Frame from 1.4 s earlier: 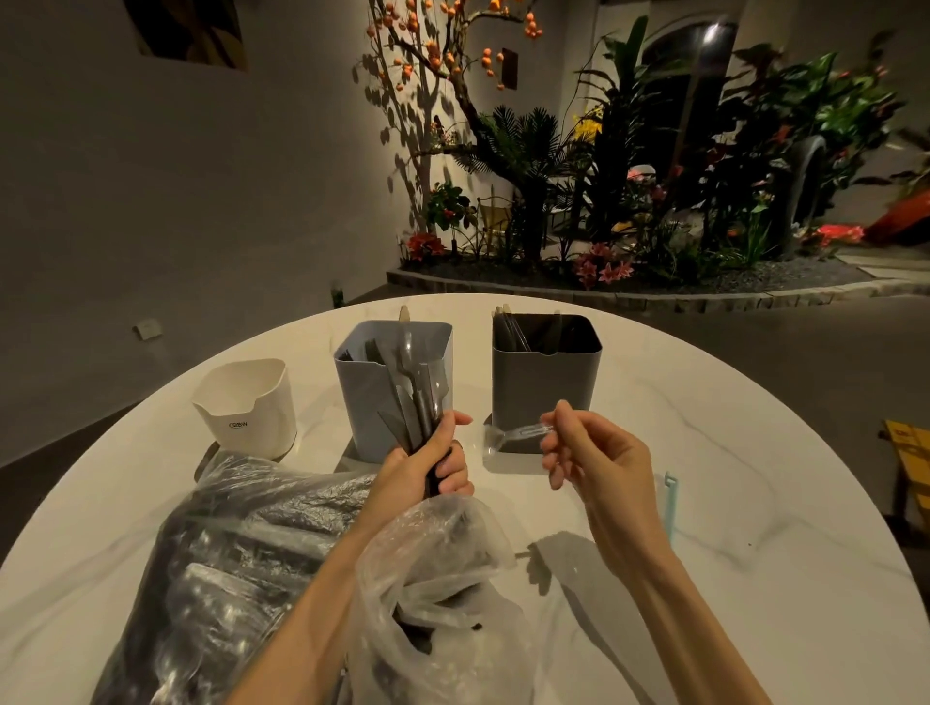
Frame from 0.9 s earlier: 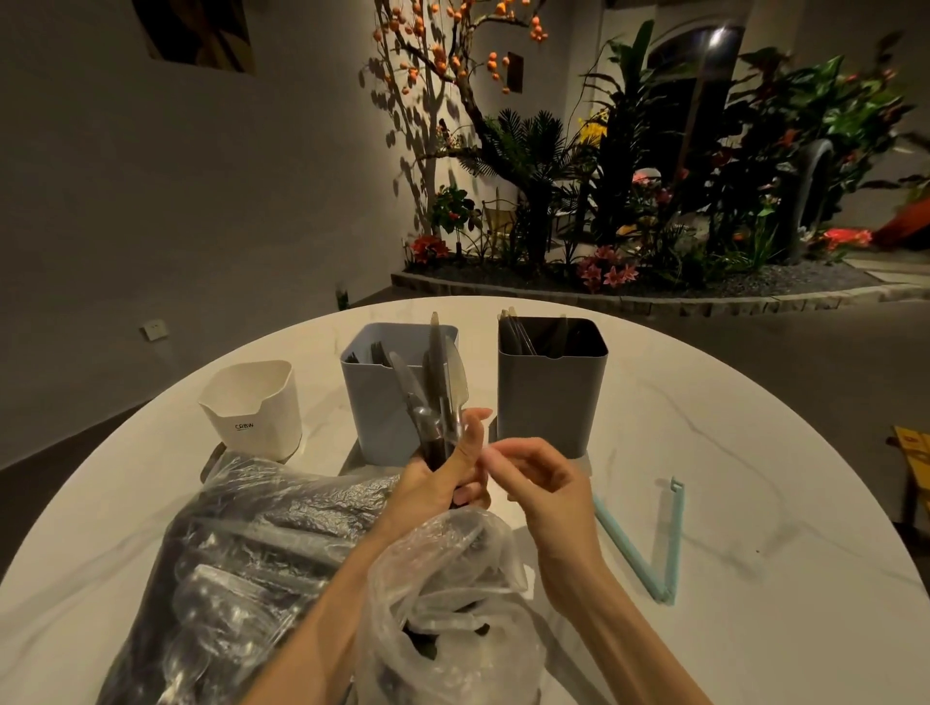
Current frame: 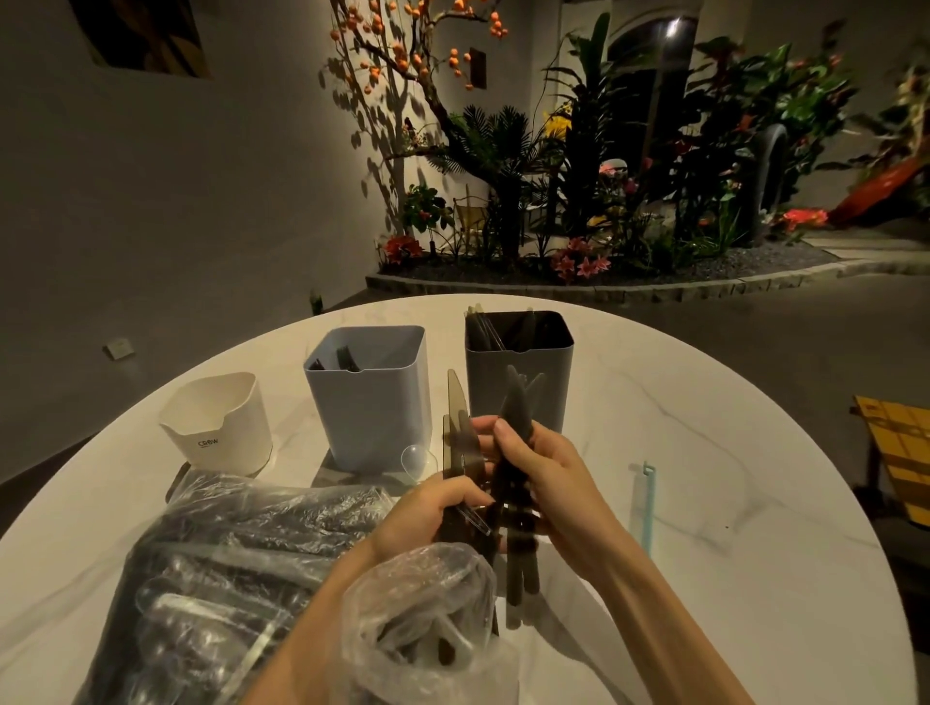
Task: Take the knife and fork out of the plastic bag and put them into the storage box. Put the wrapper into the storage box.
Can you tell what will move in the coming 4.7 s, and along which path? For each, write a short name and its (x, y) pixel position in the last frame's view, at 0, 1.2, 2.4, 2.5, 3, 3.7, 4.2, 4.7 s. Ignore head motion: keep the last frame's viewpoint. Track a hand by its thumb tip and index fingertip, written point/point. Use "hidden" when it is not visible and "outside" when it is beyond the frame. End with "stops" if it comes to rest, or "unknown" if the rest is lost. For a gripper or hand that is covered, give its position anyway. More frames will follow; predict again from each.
bunch of dark plastic knives: (506, 477) (503, 450) (505, 236) (487, 263) (485, 329) hidden hidden hidden
small clear plastic spoon: (429, 471) (437, 407) (408, 400) (405, 398) (404, 361) (194, 329) hidden hidden
left hand: (496, 495)/(511, 485) (454, 441)/(476, 478) (429, 433)/(467, 458) (429, 429)/(469, 456) (423, 398)/(463, 428) (149, 453)/(168, 440) (113, 478)/(131, 469) (239, 518)/(248, 511)
right hand: (496, 419)/(470, 426) (466, 379)/(479, 411) (474, 200)/(490, 241) (454, 236)/(470, 272) (445, 250)/(455, 255) (185, 340)/(203, 352) (172, 367)/(203, 368) (245, 470)/(279, 464)

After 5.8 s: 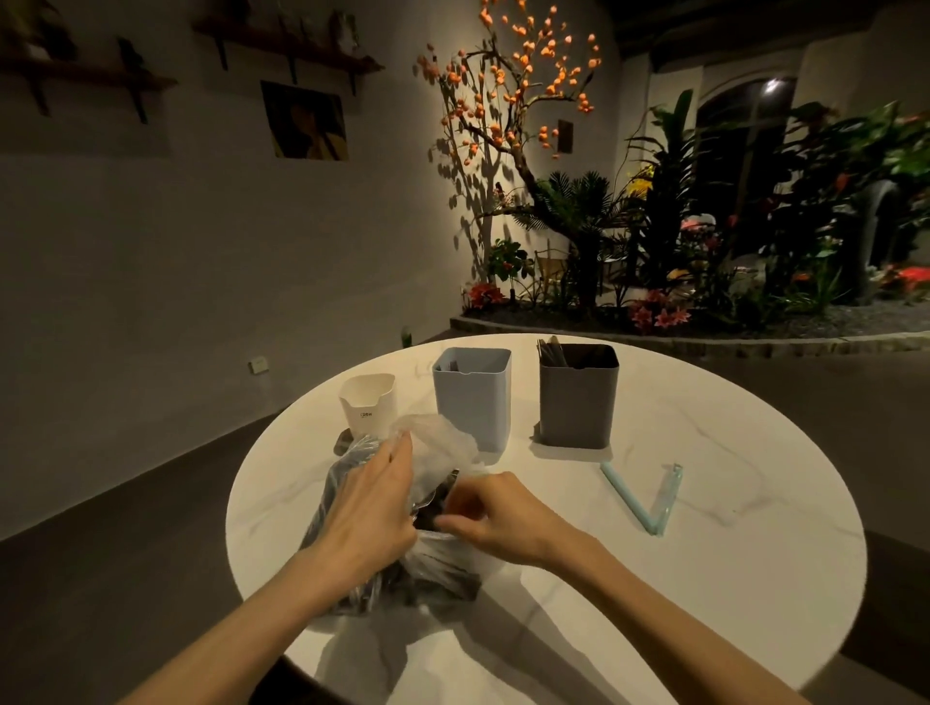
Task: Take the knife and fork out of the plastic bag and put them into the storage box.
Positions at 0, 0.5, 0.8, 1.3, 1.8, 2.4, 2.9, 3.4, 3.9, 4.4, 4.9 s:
clear plastic bag of cutlery: (407, 531) (408, 536) (411, 535) (412, 527) (414, 527) (412, 531) (433, 530) (425, 519) (423, 496) stops
bunch of dark plastic knives: hidden hidden hidden hidden (441, 491) (487, 469) (584, 426) (567, 402) (522, 428) (527, 414) (539, 429)
dark plastic fork: hidden hidden hidden hidden hidden hidden hidden hidden (483, 411) (482, 400) (513, 426)
left hand: (411, 503)/(416, 433) (394, 526)/(400, 444) (400, 517)/(397, 443) (413, 506)/(403, 423) (421, 508)/(413, 416) (429, 467)/(414, 408) (454, 383)/(473, 396) (559, 503)/(567, 497) (525, 416)/(538, 424) (523, 404)/(542, 405) (534, 407)/(557, 409)
right hand: (434, 516)/(437, 508) (419, 534)/(425, 496) (405, 525)/(429, 497) (433, 506)/(435, 496) (458, 514)/(455, 503) (496, 477)/(506, 481) (586, 446)/(596, 458) (560, 410)/(566, 436) (508, 439)/(506, 443) (524, 425)/(509, 414) (536, 426)/(522, 430)

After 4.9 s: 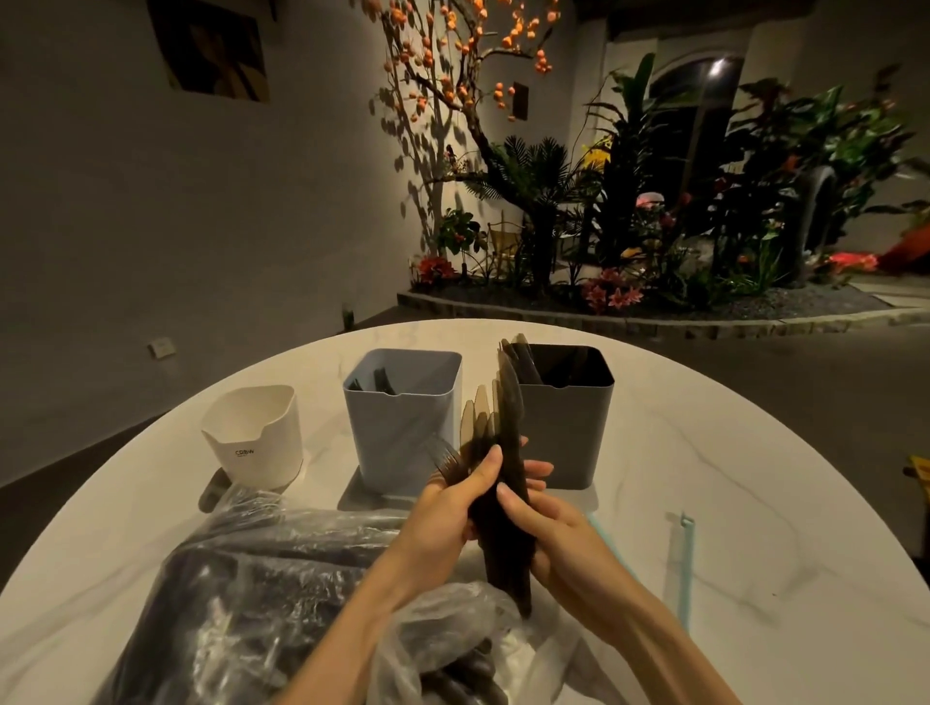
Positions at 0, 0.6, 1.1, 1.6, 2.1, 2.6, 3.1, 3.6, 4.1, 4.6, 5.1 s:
bunch of dark plastic knives: (503, 487) (503, 502) (514, 505) (516, 504) (514, 514) (527, 515) (617, 476) (555, 501) (634, 276) (550, 304) (535, 359)
dark plastic fork: (462, 483) (457, 479) (457, 482) (461, 483) (456, 483) (475, 505) (466, 495) (474, 495) (462, 425) (436, 403) (436, 414)
left hand: (495, 453)/(529, 454) (494, 452)/(521, 452) (493, 452)/(526, 458) (495, 456)/(524, 459) (494, 454)/(521, 457) (490, 444)/(532, 448) (497, 445)/(529, 462) (507, 471)/(523, 506) (496, 393)/(528, 406) (467, 377)/(497, 391) (475, 392)/(500, 404)
right hand: (499, 485)/(477, 485) (505, 476)/(481, 475) (507, 480)/(486, 473) (509, 470)/(486, 463) (517, 467)/(484, 465) (517, 464)/(491, 448) (557, 447)/(554, 480) (515, 470)/(521, 509) (576, 258)/(601, 300) (520, 275)/(510, 309) (499, 290)/(503, 297)

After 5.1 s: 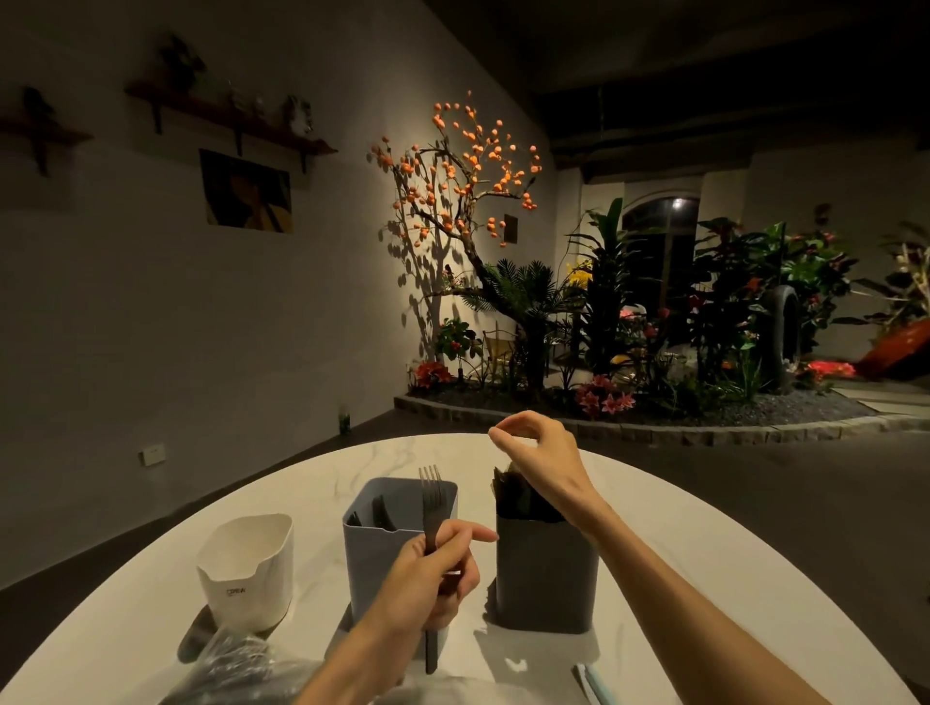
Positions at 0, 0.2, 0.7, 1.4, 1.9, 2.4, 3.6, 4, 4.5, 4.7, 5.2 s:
clear plastic bag of cutlery: (262, 677) (262, 677) (262, 677) outside outside outside outside outside outside outside outside
dark plastic fork: (432, 555) (421, 546) (391, 450) (373, 515) (373, 515) (373, 515) hidden hidden hidden hidden hidden
left hand: (469, 530)/(493, 543) (451, 516)/(477, 535) (339, 537)/(340, 512) outside/(392, 615) outside outside outside/(234, 680) outside/(232, 674) outside/(293, 673) outside/(315, 648) outside/(399, 591)
right hand: (491, 426)/(495, 431) (423, 438)/(424, 451) (375, 401)/(393, 402) (378, 632)/(391, 624) outside outside outside outside outside outside outside

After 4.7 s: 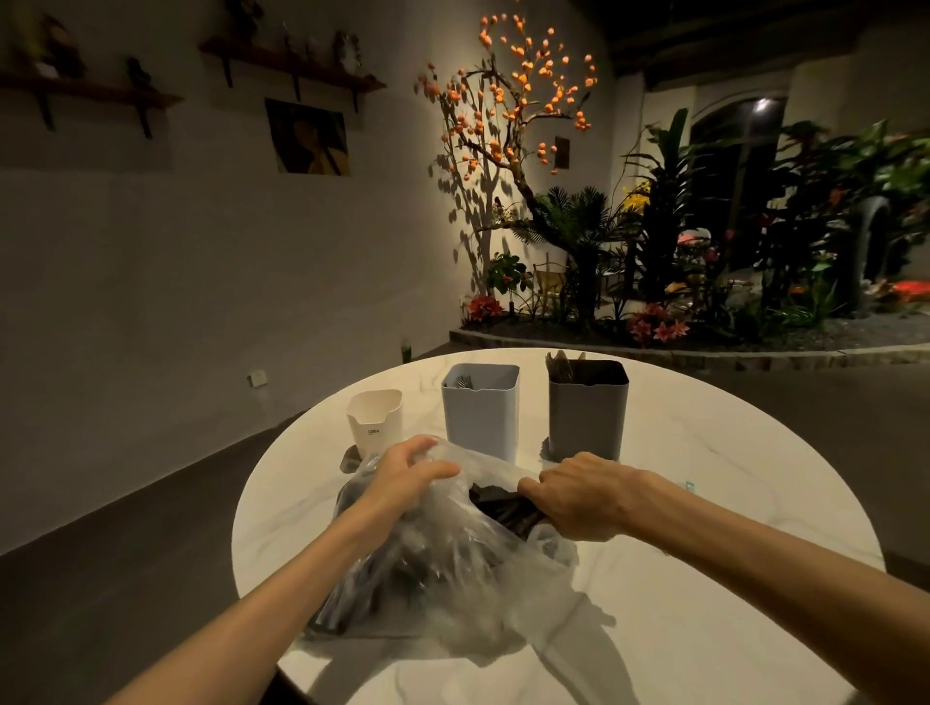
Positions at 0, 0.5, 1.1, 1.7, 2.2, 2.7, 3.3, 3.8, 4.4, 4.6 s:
clear plastic bag of cutlery: (436, 560) (459, 549) (433, 557) (440, 555) (433, 530) stops
bunch of dark plastic forks: (511, 506) (561, 483) (583, 471) (607, 407) (549, 405) (483, 447) (520, 449) (516, 460) (548, 485) (543, 491)
left hand: (458, 462)/(444, 435) (523, 470)/(493, 402) (446, 486)/(457, 409) (463, 436)/(478, 430) (522, 408)/(534, 415) (514, 453)/(524, 447) (539, 424)/(544, 420) (529, 425)/(537, 432) (586, 472)/(588, 477) (573, 461)/(584, 466)
right hand: (539, 513)/(531, 495) (567, 492)/(572, 491) (594, 475)/(586, 471) (612, 418)/(606, 437) (545, 407)/(542, 424) (492, 475)/(487, 443) (538, 442)/(529, 417) (554, 448)/(540, 455) (568, 414)/(580, 419) (614, 410)/(600, 435)

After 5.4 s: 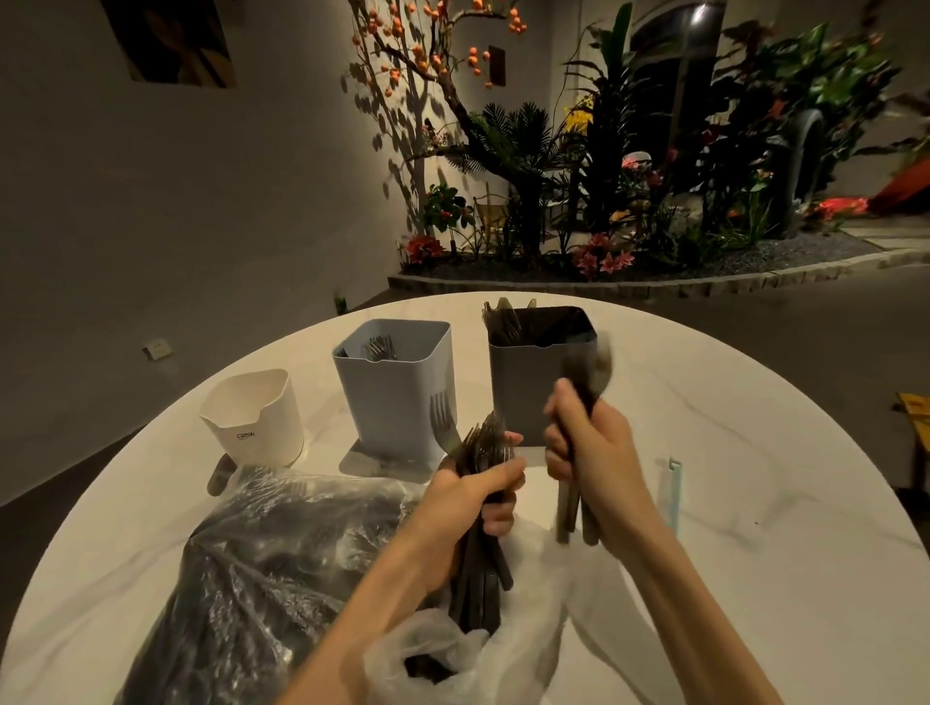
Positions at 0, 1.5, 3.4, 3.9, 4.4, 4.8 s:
bunch of dark plastic forks: (480, 516) (510, 459) hidden (510, 458) (464, 295) (409, 256)
left hand: (527, 469)/(528, 458) (550, 455)/(525, 406) unknown
right hand: (553, 383)/(535, 412) (509, 409)/(496, 395) unknown

